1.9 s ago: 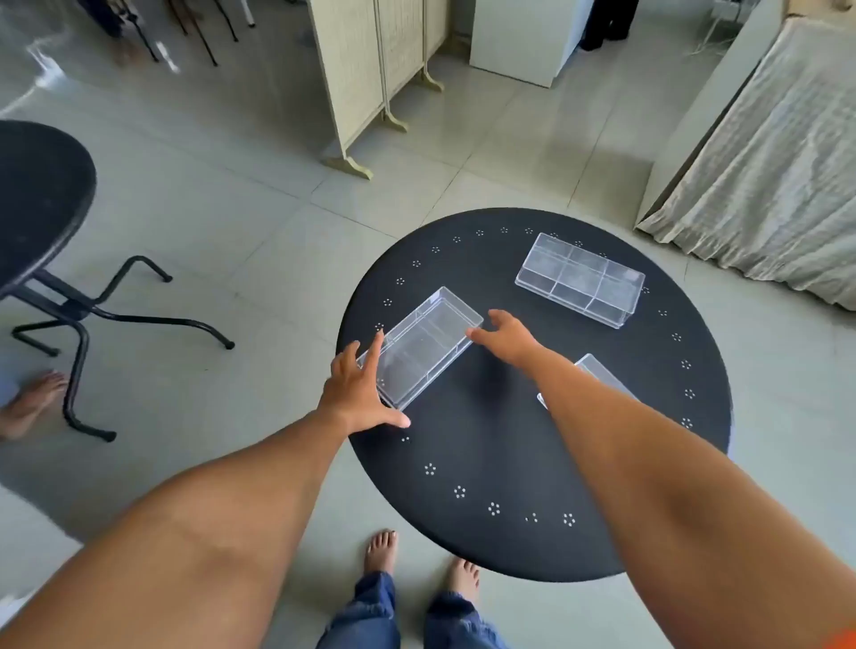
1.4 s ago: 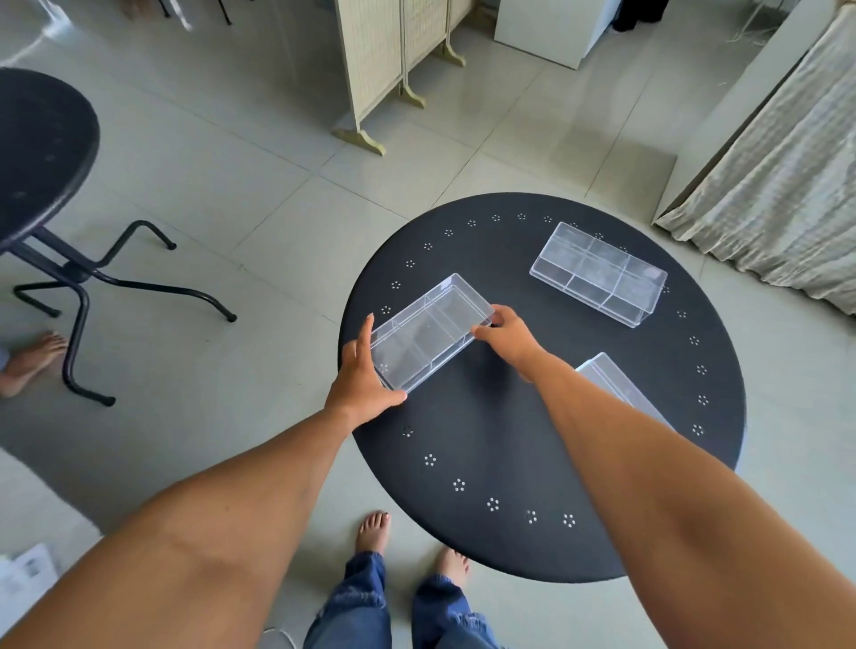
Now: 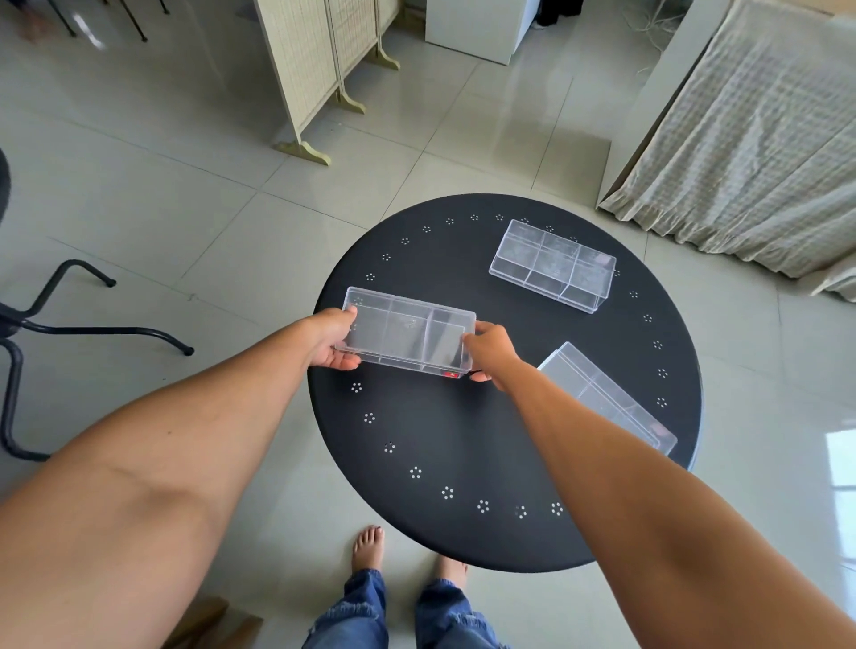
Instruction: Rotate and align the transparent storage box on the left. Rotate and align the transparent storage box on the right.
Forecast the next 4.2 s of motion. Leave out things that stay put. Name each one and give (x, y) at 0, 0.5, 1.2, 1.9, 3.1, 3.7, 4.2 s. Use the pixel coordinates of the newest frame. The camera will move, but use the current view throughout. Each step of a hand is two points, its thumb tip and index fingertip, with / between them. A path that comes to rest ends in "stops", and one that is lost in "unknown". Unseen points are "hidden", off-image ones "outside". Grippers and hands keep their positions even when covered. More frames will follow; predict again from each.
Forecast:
clear plastic storage box: (602, 404) (602, 404) (602, 404) (618, 425) (643, 407) (651, 397) (643, 404)
left hand: (355, 306)/(359, 333) (359, 326)/(346, 335) (471, 316)/(479, 305) (562, 404)/(534, 354) (571, 394)/(584, 348) (558, 358)/(577, 319) (599, 379)/(577, 355)
right hand: (469, 342)/(452, 332) (465, 341)/(457, 333) (547, 340)/(534, 338) (659, 437)/(673, 457) (726, 419)/(676, 424) (700, 419)/(686, 419) (701, 440)/(688, 428)

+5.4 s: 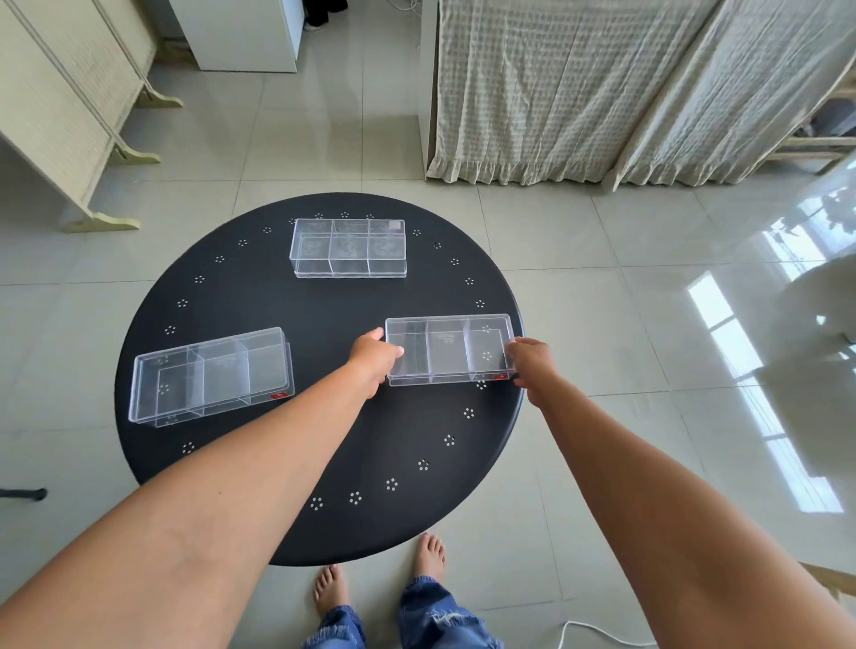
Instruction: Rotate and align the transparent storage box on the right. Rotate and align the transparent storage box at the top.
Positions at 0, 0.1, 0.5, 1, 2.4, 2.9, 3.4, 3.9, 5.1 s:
clear plastic storage box: (349, 248) (349, 248) (349, 248) (349, 248) (387, 226) (397, 232) (406, 235) (418, 251) (424, 263)
left hand: (399, 351)/(380, 328) (395, 345)/(374, 325) (351, 295)/(344, 282) (287, 237)/(270, 237) (346, 250)/(338, 212) (334, 238)/(340, 192) (359, 221)/(354, 234) (373, 255)/(370, 242) (339, 260)/(341, 247)
right hand: (513, 361)/(499, 352) (514, 349)/(501, 343) (487, 294)/(480, 279) (413, 242)/(418, 253) (457, 194)/(437, 221) (449, 230)/(451, 237) (455, 222)/(455, 223) (469, 254)/(468, 237) (470, 244)/(465, 230)

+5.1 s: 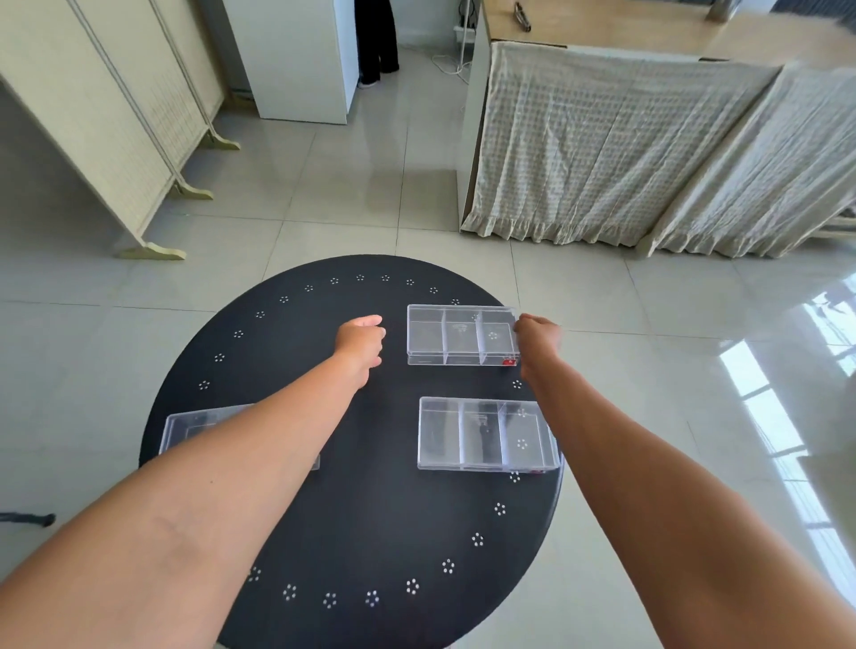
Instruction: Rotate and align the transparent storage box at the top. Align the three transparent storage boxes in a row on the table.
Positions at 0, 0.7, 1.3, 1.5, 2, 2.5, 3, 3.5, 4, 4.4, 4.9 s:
clear plastic storage box: (234, 436) (234, 436) (237, 451) (261, 449) (323, 467) (330, 479) (329, 468) (330, 464) stops
left hand: (381, 335)/(383, 320) (198, 409)/(178, 394) (192, 451)/(202, 445) (207, 452)/(218, 438) (259, 477)/(271, 456) (261, 495)/(269, 467) (258, 494)/(268, 456) (255, 496)/(269, 455) (246, 457)/(258, 422) (371, 450)/(387, 426) (445, 434)/(423, 396)
right hand: (515, 330)/(511, 315) (338, 411)/(339, 417) (299, 440)/(292, 443) (328, 440)/(319, 441) (388, 469)/(382, 462) (398, 506)/(395, 497) (391, 503)/(388, 485) (391, 504)/(393, 477) (411, 497)/(400, 488) (498, 469)/(487, 450) (544, 444)/(563, 435)

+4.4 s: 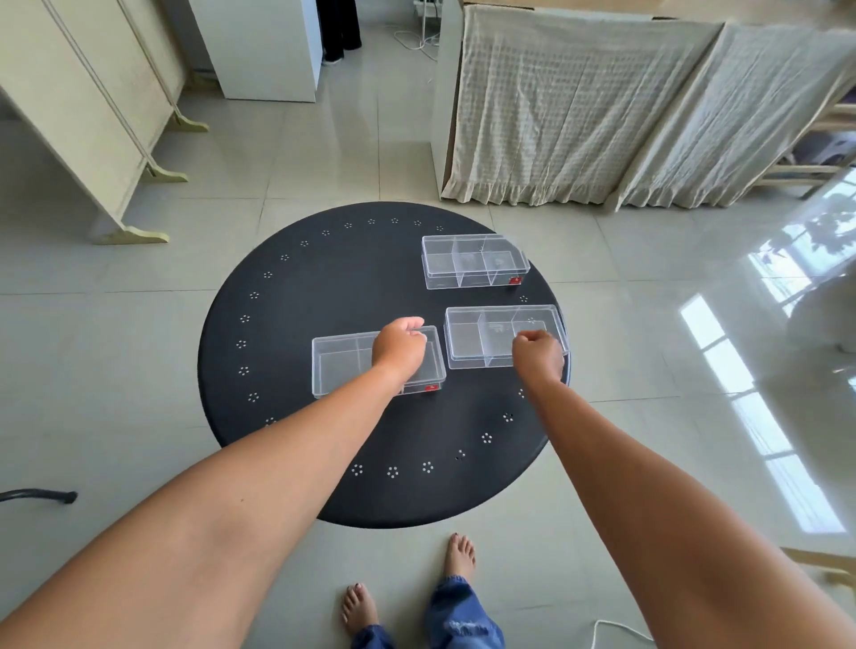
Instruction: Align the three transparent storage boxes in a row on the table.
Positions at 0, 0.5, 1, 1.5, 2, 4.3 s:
clear plastic storage box: (504, 336) (506, 335) (504, 330) (468, 280) (363, 288) (373, 311)
left hand: (417, 340)/(425, 324) (475, 325)/(449, 302) (481, 319)/(448, 299) (420, 279)/(398, 258) (303, 285)/(293, 266) (308, 320)/(326, 307)
right hand: (524, 344)/(511, 335) (557, 329)/(569, 325) (557, 327)/(549, 329) (531, 280)/(520, 284) (426, 285)/(424, 286) (433, 307)/(431, 310)

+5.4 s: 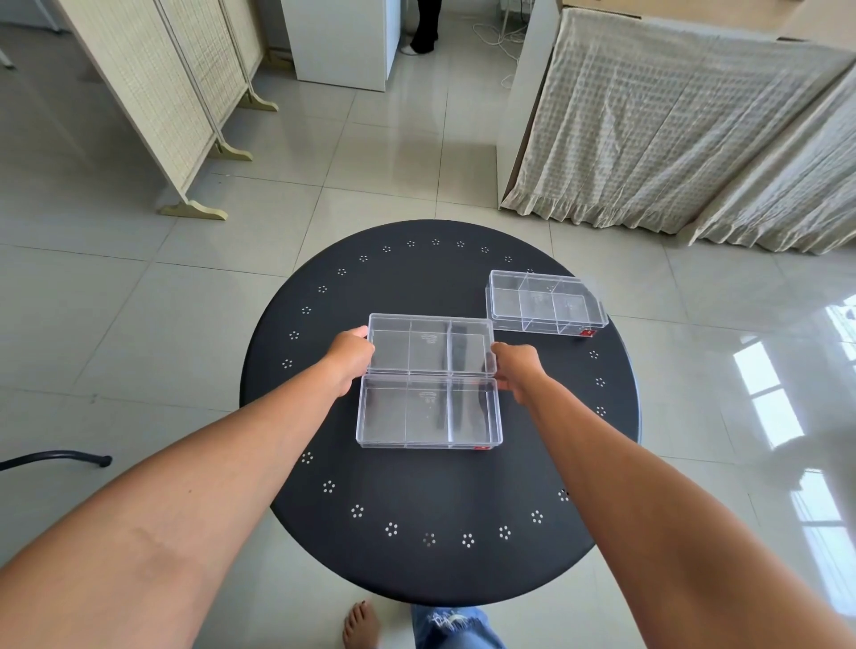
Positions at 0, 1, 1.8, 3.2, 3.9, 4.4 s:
clear plastic storage box: (544, 304) (546, 300) (509, 258) (432, 286) stops
left hand: (363, 355)/(381, 336) (490, 287)/(485, 274) (457, 260)/(450, 239) (376, 284)/(383, 281) (381, 283)/(383, 283) (380, 282)/(363, 274)
right hand: (492, 353)/(485, 358) (607, 307)/(616, 302) (568, 265)/(555, 268) (494, 284)/(487, 293) (494, 287)/(495, 298) (493, 284)/(500, 295)

